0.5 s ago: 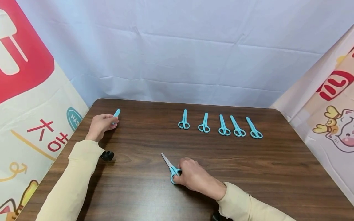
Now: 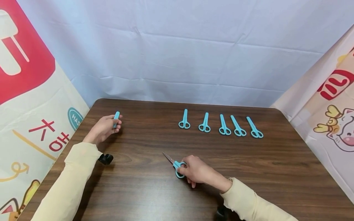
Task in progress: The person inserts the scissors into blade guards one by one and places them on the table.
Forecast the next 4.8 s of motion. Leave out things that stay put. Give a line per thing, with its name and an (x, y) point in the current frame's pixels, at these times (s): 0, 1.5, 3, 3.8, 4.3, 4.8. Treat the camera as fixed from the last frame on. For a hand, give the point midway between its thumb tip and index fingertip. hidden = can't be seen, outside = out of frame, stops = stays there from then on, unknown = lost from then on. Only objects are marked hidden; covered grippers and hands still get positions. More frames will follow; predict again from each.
light blue scissors: (176, 165) (171, 153) (172, 147) (172, 146) (172, 143) (169, 144)
light blue blade guard: (116, 119) (147, 126) (159, 131) stops
left hand: (124, 117) (152, 124) (165, 130) (170, 134) stops
right hand: (185, 171) (179, 160) (179, 152) (180, 152) (179, 148) (176, 149)

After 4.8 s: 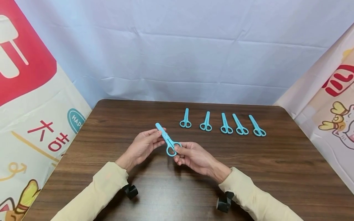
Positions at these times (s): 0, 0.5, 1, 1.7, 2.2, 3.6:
light blue scissors: (170, 143) (168, 143) (165, 139) (160, 126) (161, 121) (163, 121)
light blue blade guard: (162, 131) (161, 131) (160, 127) (157, 115) (160, 111) (164, 114)
left hand: (168, 132) (167, 132) (166, 129) (161, 116) (164, 111) (166, 112)
right hand: (177, 149) (175, 149) (178, 146) (208, 147) (234, 150) (250, 153)

